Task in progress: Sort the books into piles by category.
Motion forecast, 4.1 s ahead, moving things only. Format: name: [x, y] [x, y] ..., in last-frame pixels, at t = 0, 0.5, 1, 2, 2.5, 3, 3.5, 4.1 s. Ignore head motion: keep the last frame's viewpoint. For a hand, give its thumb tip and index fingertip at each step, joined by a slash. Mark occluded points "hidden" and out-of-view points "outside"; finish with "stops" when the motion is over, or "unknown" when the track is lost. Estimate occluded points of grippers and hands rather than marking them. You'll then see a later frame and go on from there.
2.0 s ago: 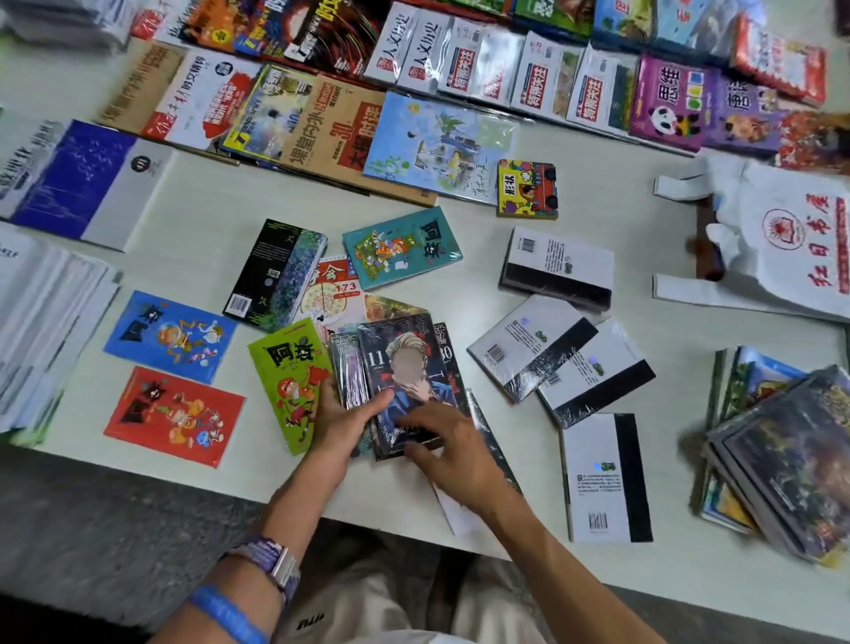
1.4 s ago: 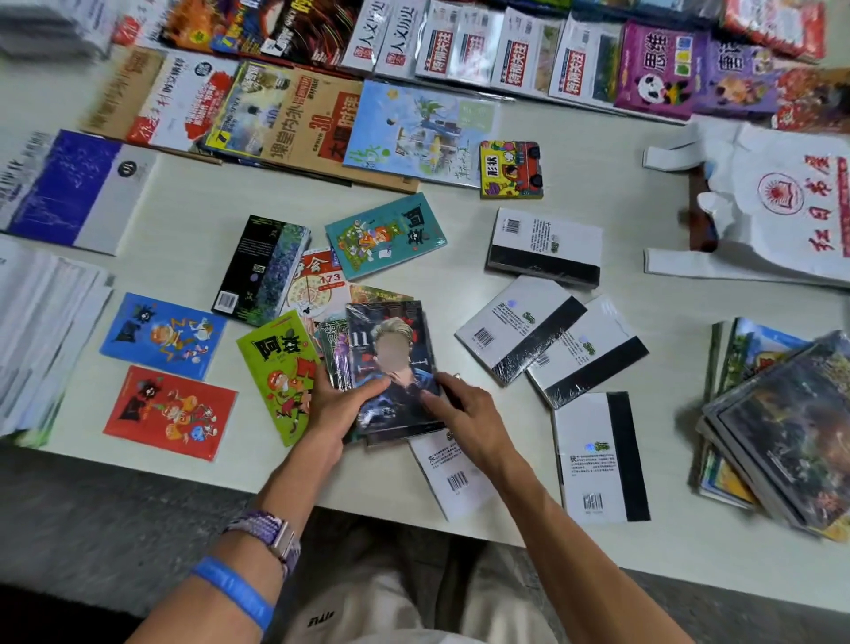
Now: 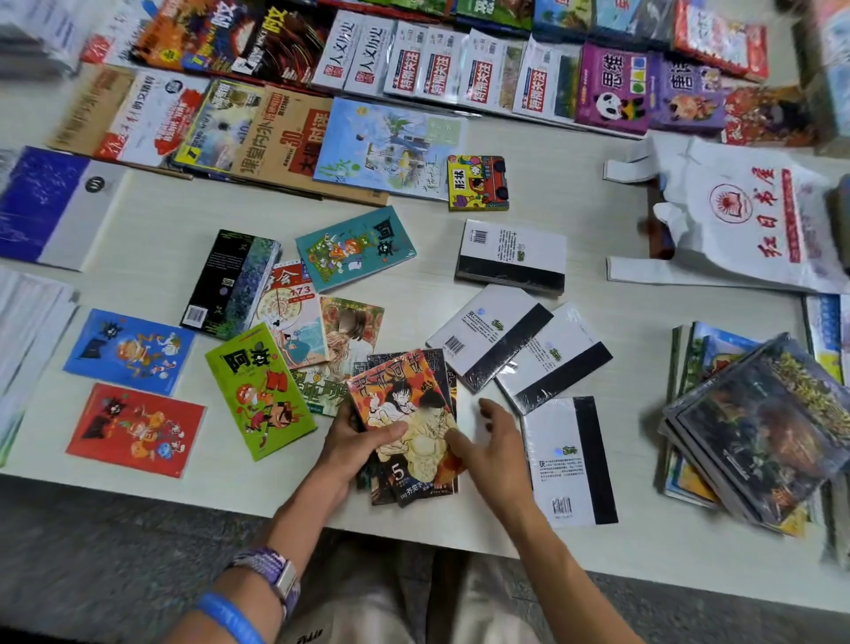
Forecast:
bunch of dark manga books: [414, 418] [425, 354] [414, 421] [483, 385] [483, 385] [483, 385] [483, 385] [472, 396]
manga volume 11: [409, 372] [442, 381] [458, 383] [489, 386] [489, 386] [489, 386] [489, 386] [482, 407]
orange manga volume 5: [405, 428] [425, 402] [434, 430] [545, 425] [545, 425] [545, 425] [545, 425] [495, 435]
purple manga with white back: [489, 335] [489, 335] [489, 335] [498, 334] [515, 341] [537, 359] [578, 370] [609, 386]
white-backed manga with black stripe: [555, 359] [555, 359] [555, 359] [555, 359] [555, 359] [595, 347] [588, 376] [628, 409]
white-backed manga with black stripe: [571, 461] [571, 461] [571, 461] [559, 467] [632, 450] [587, 403] [602, 392] [643, 418]
left hand: [410, 432]/[380, 400] [428, 438]/[400, 361] [432, 410]/[411, 386] [523, 391]/[509, 327] [533, 366]/[513, 331] [552, 360]/[527, 337] [621, 387]/[586, 365] [517, 414]/[508, 379]
right hand: [448, 432]/[473, 402] [442, 422]/[464, 359] [431, 417]/[437, 400] [561, 465]/[588, 468] [636, 448]/[638, 436] [601, 421]/[605, 412] [608, 417]/[608, 402] [613, 388]/[638, 392]

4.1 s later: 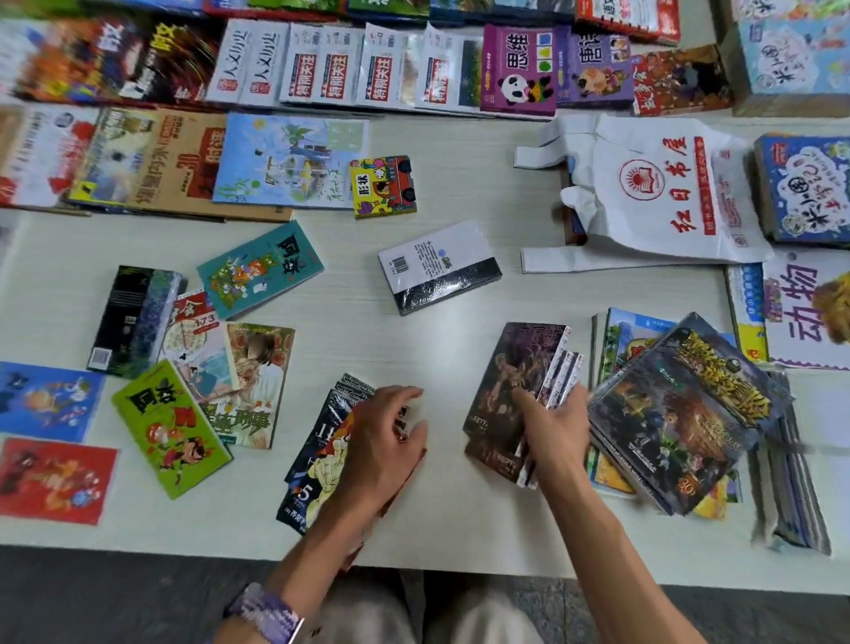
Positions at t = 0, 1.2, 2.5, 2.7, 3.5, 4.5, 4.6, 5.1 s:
bunch of dark manga books: [339, 425] hidden [358, 381] stops
orange manga volume 5: [339, 471] [287, 535] [371, 453] [371, 453] [371, 453] hidden hidden hidden
purple manga with white back: [515, 388] [341, 438] [351, 369] [351, 369] [351, 369] [351, 369] [351, 369] hidden
white-backed manga with black stripe: [538, 409] [366, 453] hidden hidden hidden hidden hidden hidden
white-backed manga with black stripe: [547, 418] [334, 469] hidden hidden hidden hidden hidden hidden
manga volume 10: [440, 267] [440, 267] [436, 264] [414, 275] [396, 270] [408, 417] [395, 401] [385, 372]
left hand: [415, 429]/[407, 393] [326, 443]/[330, 415] [369, 461]/[370, 361] [370, 461]/[371, 361] [372, 460]/[371, 362] [375, 397]/[395, 383] [368, 397]/[394, 381] [355, 386]/[329, 352]
right hand: [513, 391]/[542, 392] [349, 457]/[362, 438] [429, 292]/[493, 264] [428, 295]/[474, 278] [418, 264]/[437, 253] [405, 334]/[417, 309] [401, 315]/[420, 285] [405, 392]/[412, 344]

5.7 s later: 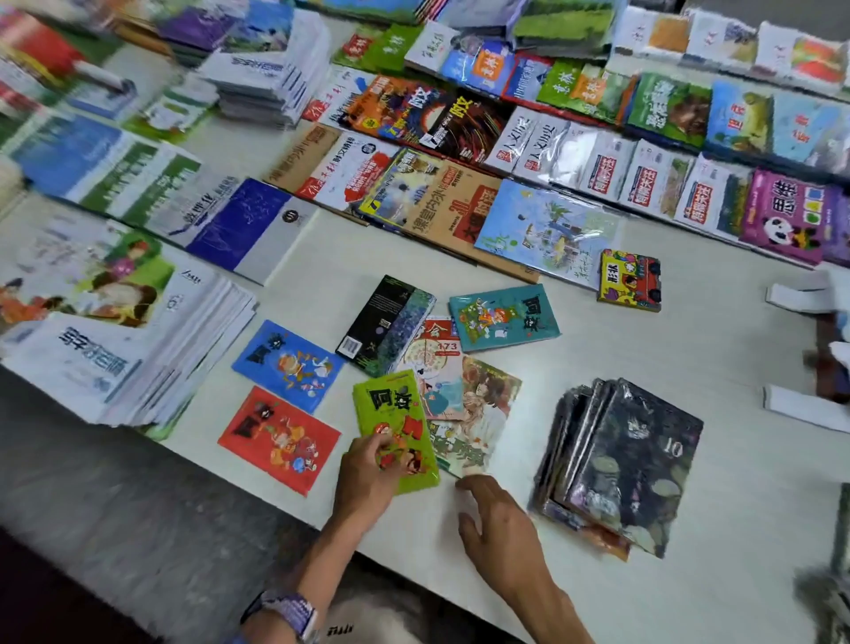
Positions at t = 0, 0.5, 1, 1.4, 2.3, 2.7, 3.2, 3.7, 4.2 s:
green comic book: [396, 430] [393, 435] [297, 374] [292, 374] [360, 343] [372, 391] [374, 394] stops
red comic book: [279, 440] [281, 436] [275, 433] [266, 427] [322, 379] [345, 398] stops
blue comic book: [288, 365] [288, 365] [288, 365] [292, 332] [330, 308] [352, 343] stops
left hand: [403, 455]/[399, 443] [291, 463]/[246, 414] [275, 461]/[241, 421] [240, 426]/[227, 419] [321, 367]/[330, 358] [349, 380]/[336, 391] stops
right hand: [463, 514]/[455, 481] [383, 460]/[409, 458] [304, 374]/[308, 366] [293, 389]/[317, 346] [360, 358]/[349, 371] [445, 332]/[477, 303] [455, 341]/[479, 331] [466, 351]/[467, 305] [458, 331]/[477, 325]

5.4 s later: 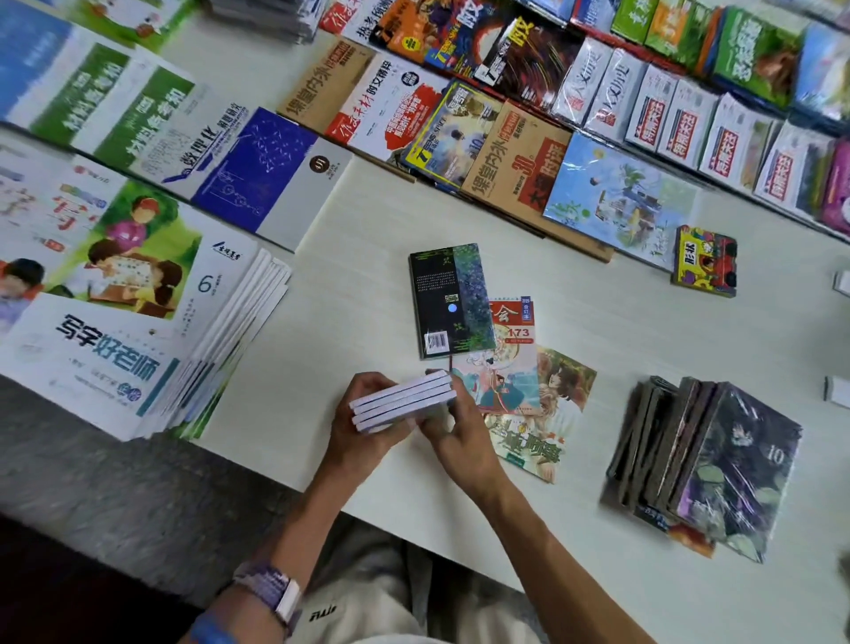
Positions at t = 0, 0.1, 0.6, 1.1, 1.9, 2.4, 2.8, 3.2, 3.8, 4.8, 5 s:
teal comic book: [406, 416] [400, 406] [380, 377] [363, 370] stops
black manga with floral back: [450, 300] [450, 300] [450, 300] [450, 300] [466, 315] [564, 416] [556, 433] [532, 426] [522, 415] stops
red and pale blue 173 magazine: [499, 356] [499, 356] [499, 356] [513, 353] [562, 416] [573, 398] [573, 398] [568, 385] [545, 406] stops
beige illustrated magazine: [542, 413] [542, 413] [552, 406] [568, 406] [500, 413] hidden hidden hidden hidden [565, 429] [565, 429]
left hand: [413, 426]/[393, 393] [406, 416]/[390, 387] [390, 362]/[378, 325] [492, 394]/[485, 374] [483, 333]/[450, 303] [534, 444]/[525, 404] [522, 428]/[510, 416] [523, 431]/[514, 408] [703, 467]/[715, 412] outside outside
right hand: [427, 421]/[427, 378] [427, 412]/[430, 368] [528, 421]/[537, 407] [508, 390]/[515, 383] [542, 447]/[560, 467] [578, 466]/[576, 457] [569, 445]/[589, 425] [551, 442]/[567, 423] [660, 576]/[677, 549] outside outside

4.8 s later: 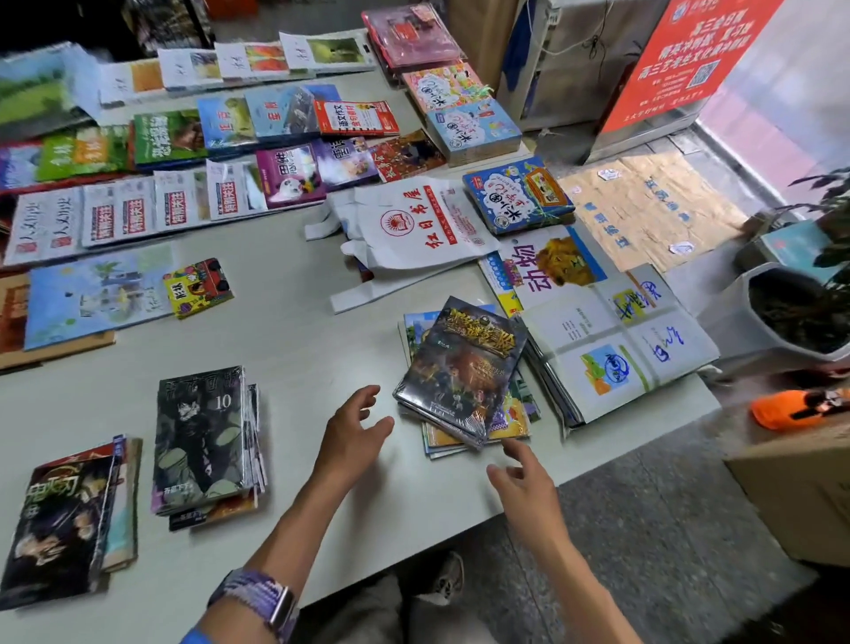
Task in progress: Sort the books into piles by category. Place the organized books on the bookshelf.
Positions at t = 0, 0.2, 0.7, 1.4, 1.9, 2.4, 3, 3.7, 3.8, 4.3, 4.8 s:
stack of dark books with gold titles: [461, 368] [463, 368] [461, 376] [414, 383] [357, 395] [349, 416] [351, 413] [351, 413] [351, 413] [351, 413] hidden
stack of colorful magazines: [458, 392] [458, 392] [458, 392] [475, 377] [456, 380] [457, 381] [460, 379] [468, 389] [466, 389] [477, 384] [351, 377]
left hand: [388, 417]/[379, 386] [413, 396]/[401, 374] [442, 378]/[424, 384] [415, 389]/[380, 408] [351, 406]/[309, 428] [338, 449]/[324, 448] [456, 400]/[402, 386] [469, 409]/[444, 422] [475, 413]/[445, 425] [490, 391]/[466, 396] [385, 406]/[347, 395]
right hand: [493, 466]/[498, 441] [507, 461]/[514, 435] [500, 384]/[511, 366] [495, 391]/[509, 378] [471, 414]/[511, 379] [469, 414]/[509, 381] [476, 413]/[514, 375] [497, 405]/[524, 374] [495, 408]/[524, 377] [500, 391]/[514, 373] [400, 378]/[408, 325]

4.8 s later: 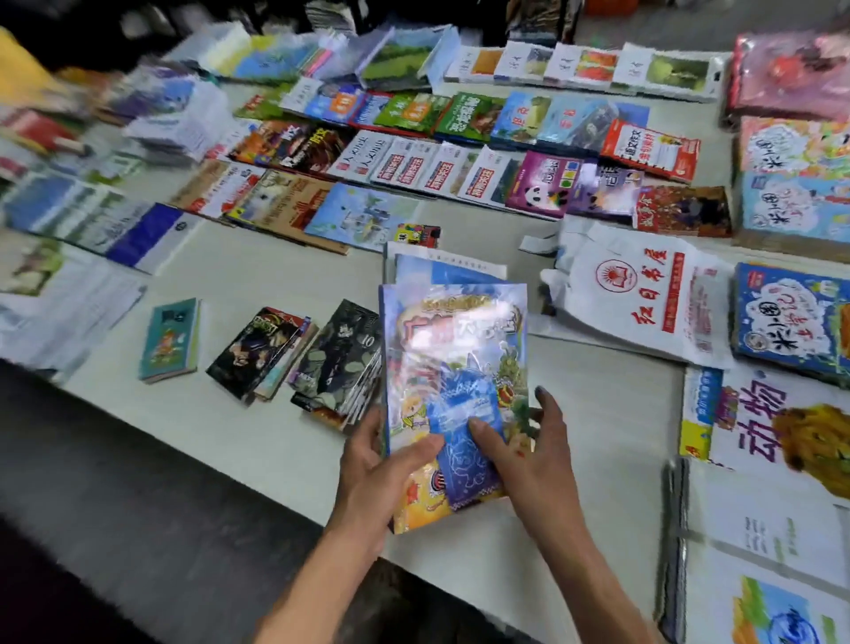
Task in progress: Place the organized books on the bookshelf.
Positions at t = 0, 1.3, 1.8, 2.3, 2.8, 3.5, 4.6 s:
stack of colorful magazines: [454, 392] outside hidden hidden hidden hidden hidden
left hand: [445, 442]/[423, 408] outside unknown
right hand: [475, 429]/[528, 384] outside unknown

